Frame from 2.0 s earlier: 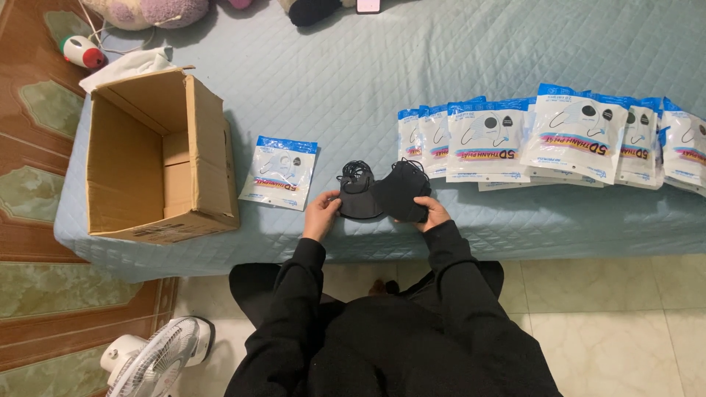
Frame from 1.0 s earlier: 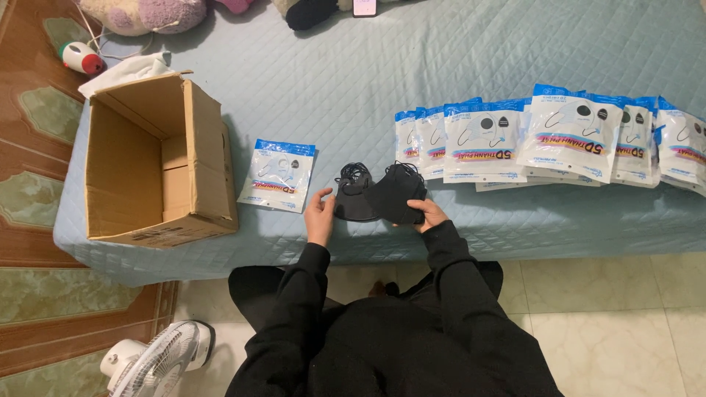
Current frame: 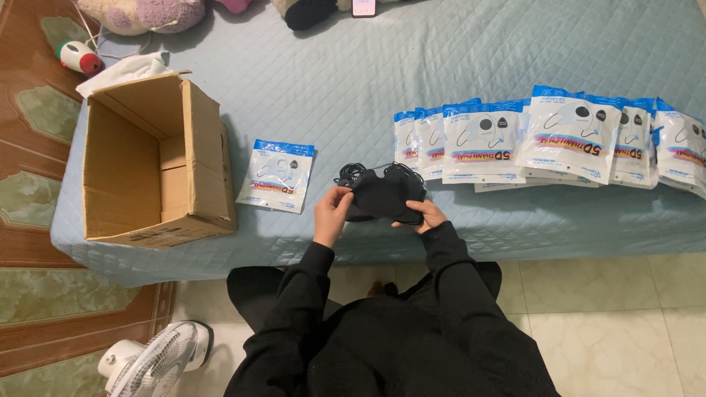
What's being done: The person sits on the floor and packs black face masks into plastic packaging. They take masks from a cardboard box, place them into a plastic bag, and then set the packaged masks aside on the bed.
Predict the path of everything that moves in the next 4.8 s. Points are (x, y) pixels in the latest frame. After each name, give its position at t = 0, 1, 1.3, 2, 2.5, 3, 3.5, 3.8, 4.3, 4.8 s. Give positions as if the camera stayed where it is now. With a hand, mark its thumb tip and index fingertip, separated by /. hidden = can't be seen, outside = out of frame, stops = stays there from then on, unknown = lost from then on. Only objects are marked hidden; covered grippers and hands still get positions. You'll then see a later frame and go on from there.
black face mask: (378, 196) (354, 196) (355, 199) (354, 195) (354, 195) (354, 195) (354, 195) hidden hidden hidden
black face mask: hidden hidden hidden hidden hidden hidden (389, 197) (377, 194) (355, 192) (353, 197)
left hand: (349, 195)/(350, 191) (332, 204)/(334, 197) (333, 205)/(334, 196) (359, 220)/(345, 185) (355, 216)/(339, 182) (370, 208)/(362, 188) (365, 204)/(365, 201) (348, 197)/(349, 193) (332, 202)/(333, 195) (333, 204)/(335, 194)
right hand: (404, 202)/(397, 202) (410, 199)/(400, 191) (407, 199)/(397, 194) (403, 198)/(392, 198) (415, 188)/(395, 189) (404, 196)/(390, 195) (403, 198)/(390, 197) (402, 198)/(392, 194) (416, 195)/(406, 186) (412, 196)/(401, 189)

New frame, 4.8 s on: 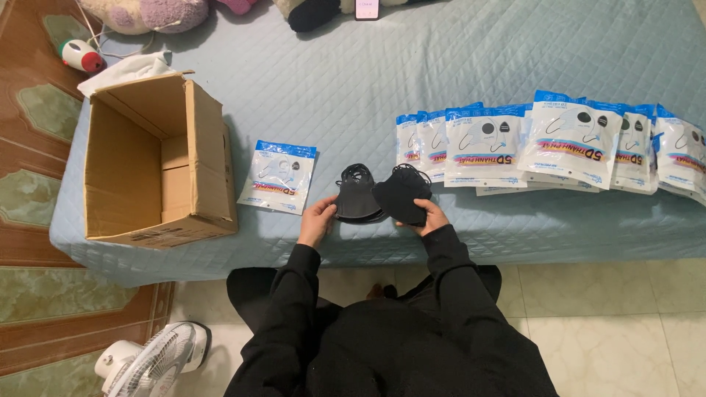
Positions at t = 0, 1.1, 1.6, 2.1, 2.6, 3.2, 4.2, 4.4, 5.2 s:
black face mask: hidden hidden hidden hidden (386, 201) (351, 185) (356, 200) (353, 194) (353, 194)
left hand: (334, 206)/(336, 197) (333, 206)/(332, 195) (359, 202)/(355, 188) (368, 208)/(363, 192) (357, 205)/(359, 196) (329, 197)/(330, 189) (335, 208)/(330, 195) (339, 201)/(335, 190) (373, 208)/(364, 186)

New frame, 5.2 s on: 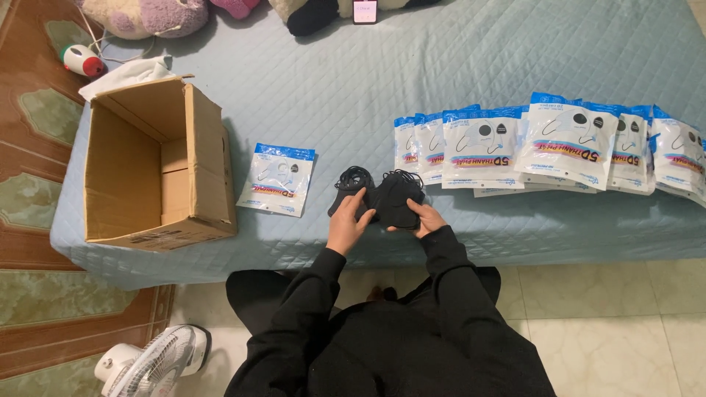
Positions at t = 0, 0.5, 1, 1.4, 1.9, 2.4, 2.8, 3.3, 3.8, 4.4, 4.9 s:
black face mask: hidden hidden (392, 204) (385, 204) (355, 197) (356, 202) (356, 203) (354, 197) (354, 197) hidden hidden
black face mask: hidden hidden hidden hidden hidden hidden hidden hidden hidden (380, 198) (346, 182)
left hand: (373, 211)/(364, 189) (374, 214)/(365, 196) (369, 213)/(368, 207) (359, 208)/(360, 205) (330, 203)/(332, 200) (336, 207)/(335, 202) (334, 206)/(332, 202) (364, 205)/(354, 189) (375, 210)/(365, 191) (354, 203)/(354, 198) (329, 197)/(324, 192)
right hand: (406, 198)/(392, 198) (404, 200)/(392, 201) (406, 199)/(397, 205) (409, 195)/(396, 197) (420, 191)/(404, 190) (421, 190)/(399, 189) (416, 193)/(396, 193) (408, 198)/(394, 198) (402, 200)/(393, 203) (407, 194)/(393, 199) (422, 190)/(405, 189)

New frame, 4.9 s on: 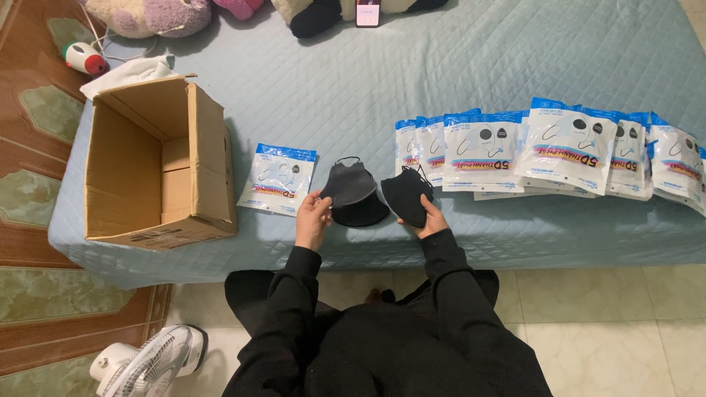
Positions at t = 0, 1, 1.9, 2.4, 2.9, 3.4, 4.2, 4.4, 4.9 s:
black face mask: (347, 184) (356, 205) (352, 196) (352, 196) (352, 196) hidden hidden hidden hidden
black face mask: hidden hidden hidden (396, 203) (388, 203) (355, 190) (358, 203) stops
left hand: (330, 199)/(325, 194) (335, 211)/(331, 200) (374, 212)/(366, 191) (379, 213)/(372, 199) (361, 208)/(362, 203) (335, 202)/(331, 195) (337, 212)/(333, 200) (336, 212)/(332, 200) (333, 209)/(327, 199)
right hand: (422, 193)/(405, 192) (421, 192)/(400, 190) (404, 203)/(396, 207) (401, 205)/(394, 205) (406, 200)/(394, 201) (419, 196)/(405, 195) (418, 195)/(401, 193) stops

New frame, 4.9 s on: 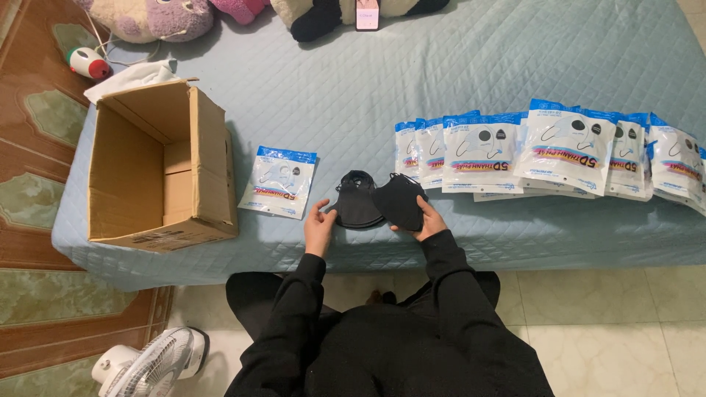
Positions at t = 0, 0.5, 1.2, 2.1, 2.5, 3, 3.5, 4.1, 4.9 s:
black face mask: hidden hidden hidden (393, 205) (360, 182) (357, 202) stops
left hand: (334, 212)/(328, 201) (375, 211)/(366, 192) (377, 214)/(371, 194) (365, 211)/(363, 208) (331, 193)/(330, 190) (334, 212)/(334, 205) (334, 212)/(334, 203) (347, 206)/(344, 194) (373, 213)/(367, 193)

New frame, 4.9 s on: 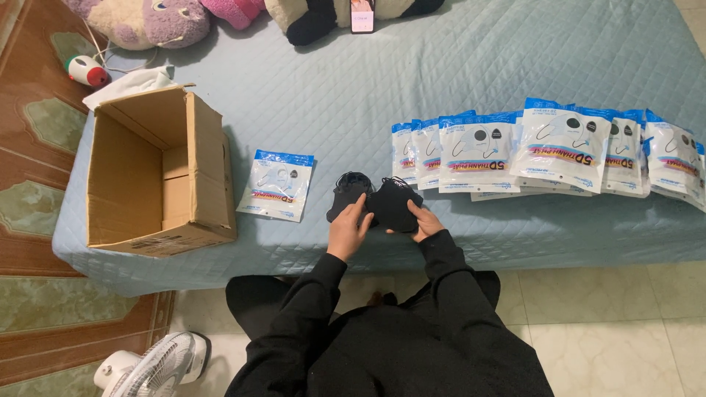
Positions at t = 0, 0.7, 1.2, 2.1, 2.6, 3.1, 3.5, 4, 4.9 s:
black face mask: hidden (393, 206) (391, 205) (353, 197) (354, 204) (352, 202) (352, 202) (352, 202) hidden
black face mask: hidden hidden hidden hidden hidden hidden hidden (390, 205) (354, 204)
left hand: (370, 216)/(364, 195) (370, 216)/(370, 204) (370, 214)/(369, 211) (329, 207)/(329, 204) (334, 213)/(334, 205) (333, 214)/(325, 202) (354, 210)/(350, 195) (368, 214)/(367, 210) (331, 215)/(330, 205)
right hand: (406, 200)/(391, 202) (406, 199)/(393, 201) (406, 199)/(395, 203) (416, 197)/(405, 197) (418, 196)/(401, 196) (412, 197)/(397, 199) (406, 200)/(394, 203) (404, 203)/(392, 205) (419, 193)/(399, 193)

